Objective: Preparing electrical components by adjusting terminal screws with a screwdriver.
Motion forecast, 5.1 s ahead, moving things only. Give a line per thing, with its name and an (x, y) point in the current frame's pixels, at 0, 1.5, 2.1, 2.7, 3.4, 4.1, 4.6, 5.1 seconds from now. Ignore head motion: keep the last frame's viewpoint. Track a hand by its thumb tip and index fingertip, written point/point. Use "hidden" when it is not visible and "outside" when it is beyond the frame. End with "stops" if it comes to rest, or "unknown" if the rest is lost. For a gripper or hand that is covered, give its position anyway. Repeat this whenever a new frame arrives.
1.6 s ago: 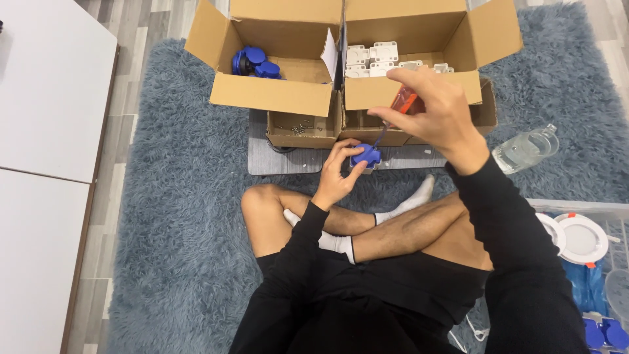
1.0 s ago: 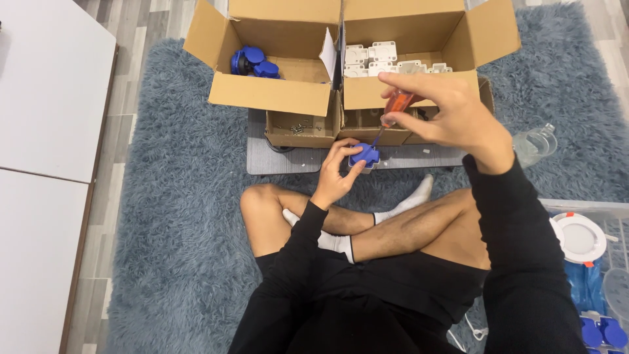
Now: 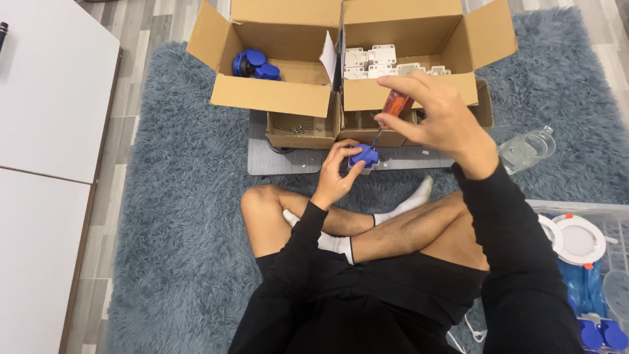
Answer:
orange-handled screwdriver: (389, 113) (412, 100) (349, 111) (350, 119) (396, 137) (395, 138) (401, 141) (411, 143)
small metal screw: hidden hidden hidden hidden (315, 124) (316, 127) (319, 131) (329, 143)
left hand: (363, 162)/(362, 149) (366, 168)/(360, 150) (371, 162)/(365, 143) (370, 166)/(363, 145) (309, 148)/(303, 131) (320, 135)/(316, 122) (316, 135)/(317, 128) (322, 146)/(327, 140)
right hand: (381, 116)/(378, 78) (411, 100)/(436, 61) (348, 116)/(361, 102) (354, 123)/(366, 111) (422, 140)/(439, 134) (424, 142)/(441, 134) (431, 144)/(449, 136) (440, 143)/(460, 131)

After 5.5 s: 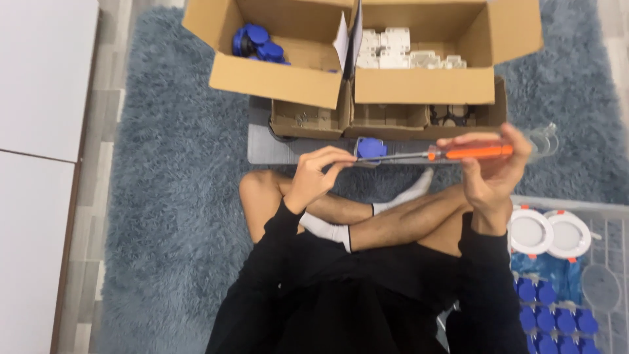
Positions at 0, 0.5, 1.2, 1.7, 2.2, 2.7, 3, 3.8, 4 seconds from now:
orange-handled screwdriver: (440, 154) (465, 145) (462, 140) (439, 145) (420, 144) (418, 146) stops
small metal screw: (355, 160) (383, 156) (386, 152) (382, 159) (379, 164) hidden hidden hidden hidden
left hand: (345, 164)/(353, 160) (372, 168)/(377, 144) (372, 167)/(373, 144) stops
right hand: (461, 160)/(502, 127) (483, 148)/(530, 121) (473, 143)/(519, 115) (444, 151)/(475, 121) (408, 146)/(435, 111) (420, 149)/(416, 110) (407, 148)/(417, 114) (400, 142)/(419, 107) (390, 134)/(424, 104)

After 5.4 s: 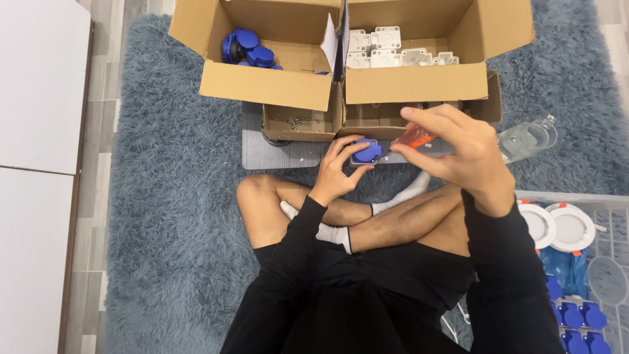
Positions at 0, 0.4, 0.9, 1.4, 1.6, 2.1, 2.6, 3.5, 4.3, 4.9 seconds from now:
orange-handled screwdriver: (406, 141) (407, 141) (403, 143) (400, 144) (400, 142) (399, 122) (350, 119) (378, 117) (404, 124) (408, 122)
left hand: (373, 165)/(370, 144) (373, 165)/(370, 144) (373, 165)/(369, 144) (372, 165)/(369, 145) (373, 165)/(369, 145) (375, 165)/(372, 144) (374, 163)/(370, 143) (355, 157)/(346, 139) (310, 122)/(313, 112) (310, 117)/(313, 115)
right hand: (397, 142)/(402, 110) (398, 138)/(398, 103) (395, 143)/(400, 111) (400, 151)/(391, 120) (394, 146)/(401, 108) (408, 124)/(445, 103) (349, 124)/(364, 104) (384, 117)/(409, 97) (425, 122)/(454, 109) (434, 121)/(462, 110)

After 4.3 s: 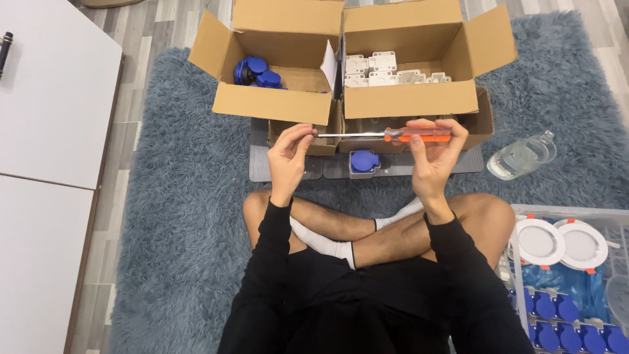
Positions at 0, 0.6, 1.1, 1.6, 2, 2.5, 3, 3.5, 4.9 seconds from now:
orange-handled screwdriver: (393, 135) (398, 134) (406, 141) (414, 168) (418, 186) (402, 196) (358, 189) (322, 150) (363, 137)
small metal screw: (316, 136) (319, 132) (326, 136) (332, 168) (338, 189) hidden hidden hidden hidden
left hand: (310, 136)/(312, 128) (310, 132)/(312, 130) (312, 137)/(318, 137) (331, 171)/(331, 169) (336, 191)/(335, 191) (372, 216)/(369, 195) (364, 197)/(361, 170) (327, 156)/(290, 129) (352, 131)/(369, 106)
right hand: (412, 132)/(437, 120) (421, 132)/(446, 122) (434, 140)/(458, 129) (438, 168)/(465, 155) (436, 188)/(468, 170) (407, 195)/(436, 164) (368, 193)/(380, 159) (367, 174)/(375, 152) (365, 172)/(373, 152)

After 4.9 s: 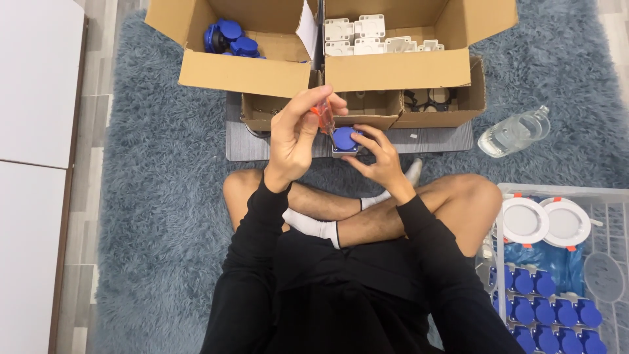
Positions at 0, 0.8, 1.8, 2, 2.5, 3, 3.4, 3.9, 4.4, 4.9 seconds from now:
left hand: (314, 113)/(331, 85) (322, 119)/(335, 89) (325, 120)/(336, 90) (347, 127)/(332, 86) (342, 120)/(332, 85) (345, 120)/(334, 84) (338, 121)/(334, 83) (345, 121)/(332, 83) (343, 119)/(332, 83) (333, 115)/(332, 81)

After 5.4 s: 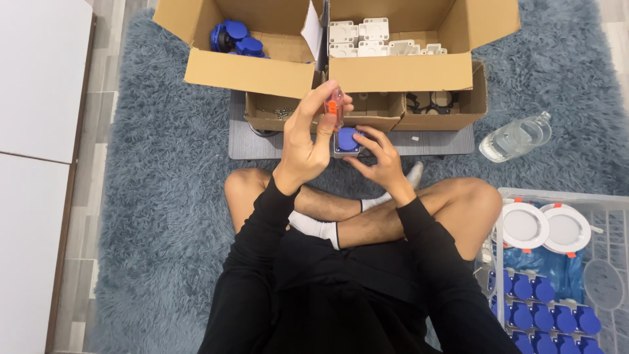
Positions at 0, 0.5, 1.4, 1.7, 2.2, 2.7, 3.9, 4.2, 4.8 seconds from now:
orange-handled screwdriver: (335, 112) (338, 110) (338, 113) (342, 113) (240, 98) (260, 97) (254, 105) (233, 119) (243, 144)
small metal screw: hidden hidden hidden hidden hidden hidden hidden (286, 107) (314, 135)
left hand: (334, 116)/(335, 80) (337, 113)/(344, 81) (354, 121)/(339, 77) (353, 123)/(349, 78) (258, 105)/(199, 82) (275, 98)/(235, 82) (268, 108)/(225, 91) (245, 119)/(185, 113) (253, 143)/(177, 137)
right hand: (346, 156)/(354, 133) (346, 155)/(354, 132) (348, 156)/(355, 133) (347, 156)/(355, 133) (346, 156)/(354, 133) (344, 154)/(352, 134) (343, 157)/(349, 135) (343, 160)/(352, 135) (323, 139)/(317, 126)

